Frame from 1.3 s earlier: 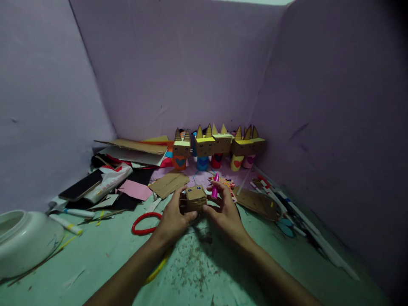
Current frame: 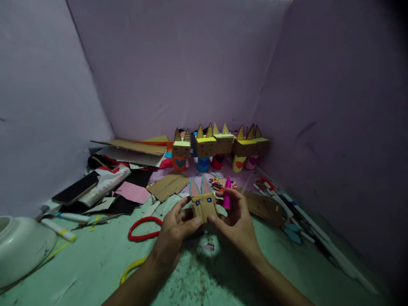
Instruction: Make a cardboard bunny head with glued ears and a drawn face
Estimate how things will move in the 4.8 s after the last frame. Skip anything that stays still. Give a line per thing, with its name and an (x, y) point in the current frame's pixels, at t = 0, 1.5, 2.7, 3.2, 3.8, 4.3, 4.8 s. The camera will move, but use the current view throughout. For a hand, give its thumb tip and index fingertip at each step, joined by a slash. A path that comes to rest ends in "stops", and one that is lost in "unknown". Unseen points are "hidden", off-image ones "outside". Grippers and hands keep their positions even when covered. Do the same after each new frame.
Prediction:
magenta marker: (227, 194) (238, 225) (233, 226) (232, 226) (232, 225) (229, 228) (233, 225)
right hand: (210, 214)/(224, 192) (224, 216)/(225, 222) (219, 220)/(220, 224) (219, 219)/(219, 224) (218, 219)/(218, 224) (217, 223)/(218, 227) (220, 217)/(222, 226)

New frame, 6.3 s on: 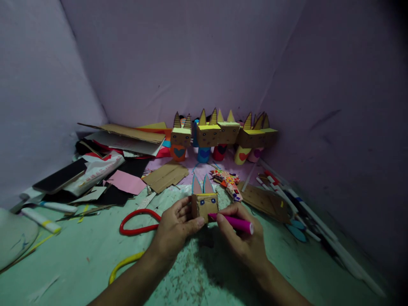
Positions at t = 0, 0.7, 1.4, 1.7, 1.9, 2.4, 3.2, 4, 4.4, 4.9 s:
cardboard bunny head: (205, 207) (206, 206) (206, 206) (206, 206) (206, 206) (200, 200) stops
magenta marker: (233, 223) (237, 219) (234, 221) (235, 219) (233, 222) (242, 208) (239, 209) (230, 233) (225, 230) (230, 234)
translucent cap of magenta marker: hidden hidden hidden hidden hidden hidden hidden (193, 221) (201, 226) (205, 229)
left hand: (209, 218)/(194, 197) (208, 216)/(194, 197) (208, 217)/(194, 197) (207, 217)/(195, 197) (208, 216)/(194, 195) (187, 195)/(183, 188) (171, 209)/(172, 215) (191, 220)/(191, 221) (199, 225)/(199, 230) (202, 228)/(201, 229)
right hand: (219, 214)/(220, 220) (222, 211)/(224, 219) (220, 213)/(222, 222) (222, 211)/(223, 218) (220, 212)/(221, 220) (229, 200)/(229, 205) (229, 203)/(227, 208) (223, 227)/(210, 229) (218, 219)/(212, 228) (225, 231)/(214, 235)

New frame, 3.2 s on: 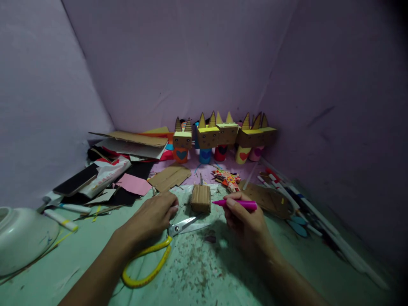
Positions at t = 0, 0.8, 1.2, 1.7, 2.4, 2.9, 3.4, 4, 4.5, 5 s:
magenta marker: (237, 205) (228, 226) (224, 223) (227, 227) hidden hidden hidden hidden hidden hidden
translucent cap of magenta marker: hidden (195, 217) (202, 220) (205, 223) hidden hidden hidden hidden hidden hidden
red marker: hidden hidden hidden hidden hidden (268, 166) (283, 162) (252, 184) (222, 215) (231, 206)
translucent cap of red marker: hidden hidden hidden hidden hidden hidden hidden (233, 189) (203, 214) (158, 182)
left hand: (175, 208)/(176, 213) (193, 216)/(193, 217) (200, 219)/(200, 224) (203, 223)/(202, 224) (188, 202)/(188, 202) (191, 201)/(191, 201) (189, 202)/(190, 202) (199, 209)/(201, 201) (197, 214)/(204, 217) (157, 184)/(158, 197)
right hand: (227, 199)/(226, 204) (221, 220)/(211, 223) (216, 213)/(212, 222) (222, 223)/(214, 228) (265, 172)/(265, 166) (268, 169)/(269, 165) (277, 166)/(278, 162) (244, 181)/(245, 189) (215, 206)/(215, 217) (235, 199)/(225, 215)

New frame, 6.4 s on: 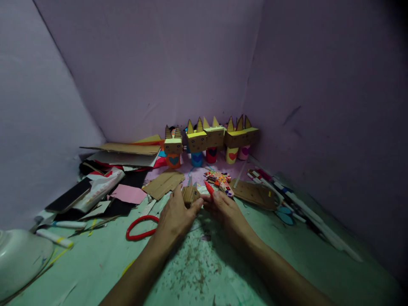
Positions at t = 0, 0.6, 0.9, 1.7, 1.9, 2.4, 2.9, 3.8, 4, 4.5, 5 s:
cardboard bunny head: (191, 196) (188, 204) (199, 207) (193, 204) (193, 204) (190, 208) (191, 206) (191, 206) (191, 206) (191, 206) (188, 204)
red marker: (210, 189) (219, 189) (218, 198) (234, 196) (224, 207) (227, 203) (222, 202) (220, 211) (221, 211) (227, 197) (224, 197)
left hand: (198, 200)/(183, 184) (193, 213)/(192, 198) (201, 223)/(203, 198) (191, 218)/(195, 198) (192, 219)/(197, 199) (176, 195)/(170, 184) (165, 220)/(165, 224) (195, 213)/(193, 221) (192, 212)/(191, 218) (176, 196)/(174, 204) (186, 200)/(184, 202)
right hand: (212, 192)/(202, 198) (220, 193)/(218, 188) (203, 215)/(208, 190) (233, 193)/(224, 191) (219, 205)/(215, 204) (222, 201)/(218, 200) (220, 199)/(218, 199) (217, 209)/(215, 209) (221, 205)/(218, 205) (226, 191)/(223, 196) (224, 194)/(221, 196)

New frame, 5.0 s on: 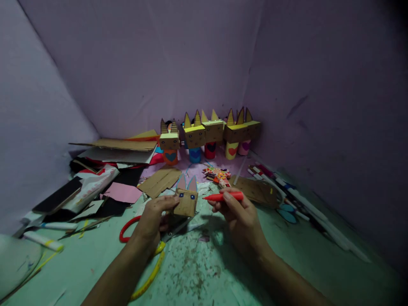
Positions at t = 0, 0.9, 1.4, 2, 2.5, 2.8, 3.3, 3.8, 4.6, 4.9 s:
cardboard bunny head: (186, 203) (188, 207) (188, 208) (189, 208) (189, 208) (189, 207) (189, 207) (190, 207) (175, 202) (175, 202)
red marker: (224, 196) (214, 215) (213, 214) (210, 215) (213, 213) (212, 212) (210, 214) (212, 212) (220, 203) (220, 205)
left hand: (183, 199)/(181, 200) (186, 205)/(183, 205) (185, 205)/(183, 205) (186, 205)/(181, 205) (185, 205)/(182, 206) (186, 205)/(183, 205) (186, 205)/(182, 206) (186, 205)/(183, 206) (160, 191)/(161, 191) (165, 212)/(163, 197)
right hand: (224, 193)/(221, 195) (208, 214)/(207, 213) (207, 213)/(205, 212) (205, 216)/(203, 214) (207, 212)/(206, 213) (207, 211)/(206, 212) (205, 213)/(204, 215) (206, 209)/(206, 211) (217, 198)/(216, 201) (217, 201)/(215, 203)

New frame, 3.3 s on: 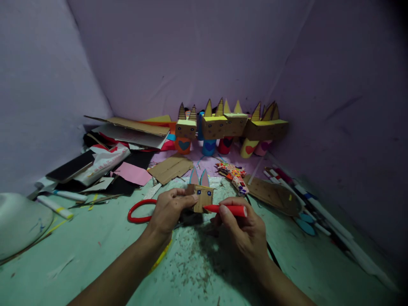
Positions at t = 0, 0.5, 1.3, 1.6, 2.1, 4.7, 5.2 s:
cardboard bunny head: (201, 199) (201, 199) (185, 192) stops
red marker: (226, 210) (229, 208) (240, 200) (241, 202) (244, 215) hidden hidden
left hand: (200, 196)/(194, 196) (200, 197)/(195, 197) (175, 177)/(175, 178) (181, 200)/(181, 183) (216, 214)/(216, 196) unknown
right hand: (221, 208)/(219, 209) (223, 204)/(222, 205) (239, 195)/(235, 197) (240, 197)/(235, 199) (246, 211)/(238, 212) (292, 183)/(288, 182) (284, 176)/(289, 180)

